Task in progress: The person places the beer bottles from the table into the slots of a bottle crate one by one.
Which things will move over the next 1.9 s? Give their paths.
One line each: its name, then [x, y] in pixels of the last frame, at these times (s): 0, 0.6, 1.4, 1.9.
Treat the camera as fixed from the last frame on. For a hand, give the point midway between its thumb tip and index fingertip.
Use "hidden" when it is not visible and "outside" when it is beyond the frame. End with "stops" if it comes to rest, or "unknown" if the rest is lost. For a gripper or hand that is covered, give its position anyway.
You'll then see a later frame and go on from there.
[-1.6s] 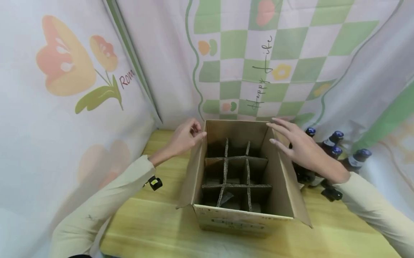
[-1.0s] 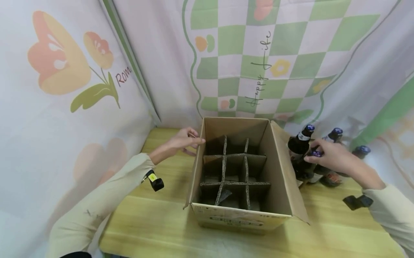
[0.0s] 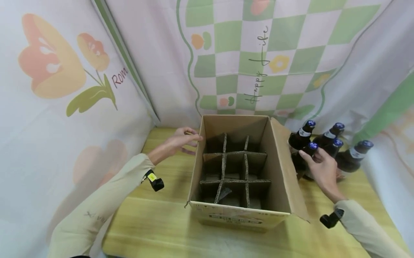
dark beer bottle with blue cap: [301, 160] [308, 161] [324, 137] [304, 123]
right hand: [313, 155] [322, 146] [350, 111] [330, 93]

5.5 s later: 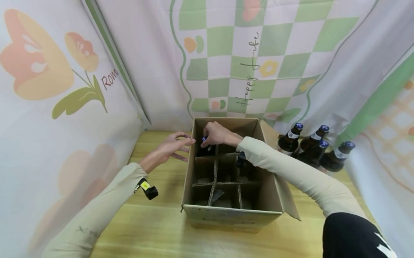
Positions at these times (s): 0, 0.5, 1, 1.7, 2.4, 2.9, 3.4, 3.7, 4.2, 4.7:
right hand: [213, 143] [215, 131] [235, 122] [270, 114] [310, 123] [320, 136] [325, 142] [324, 142] [323, 145] [320, 147]

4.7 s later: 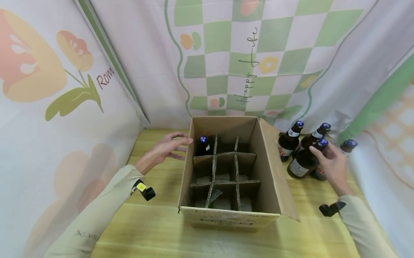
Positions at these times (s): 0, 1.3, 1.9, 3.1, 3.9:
dark beer bottle with blue cap: [306, 160] [308, 152] [316, 134] [273, 115] [255, 112]
right hand: [321, 146] [328, 128] [339, 108] [296, 80] [271, 77]

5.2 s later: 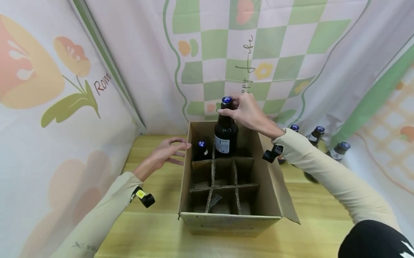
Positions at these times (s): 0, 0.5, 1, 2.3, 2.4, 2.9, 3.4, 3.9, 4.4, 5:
dark beer bottle with blue cap: [226, 130] [224, 140] [223, 144] [224, 148] stops
right hand: [229, 110] [232, 125] [232, 131] [232, 133] [232, 133] [234, 129] [242, 120] [264, 115] [283, 116] [304, 125]

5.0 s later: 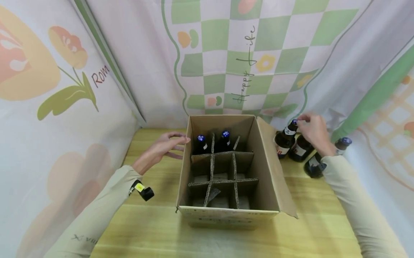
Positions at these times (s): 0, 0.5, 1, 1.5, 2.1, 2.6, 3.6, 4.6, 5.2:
dark beer bottle with blue cap: [285, 140] [285, 140] [284, 139] [285, 139] [284, 139] [282, 142] [286, 136] [285, 124] hidden
right hand: [305, 120] [303, 124] [301, 124] [299, 123] [298, 125] [296, 129] [298, 120] [304, 104] [306, 93]

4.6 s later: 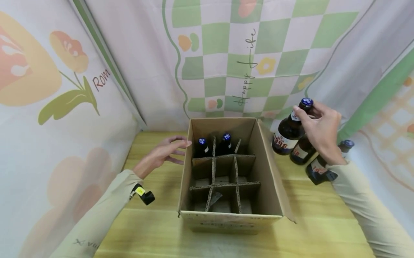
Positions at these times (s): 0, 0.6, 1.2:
dark beer bottle with blue cap: [289, 130] [288, 125] [269, 120]
right hand: [306, 106] [308, 95] [290, 83]

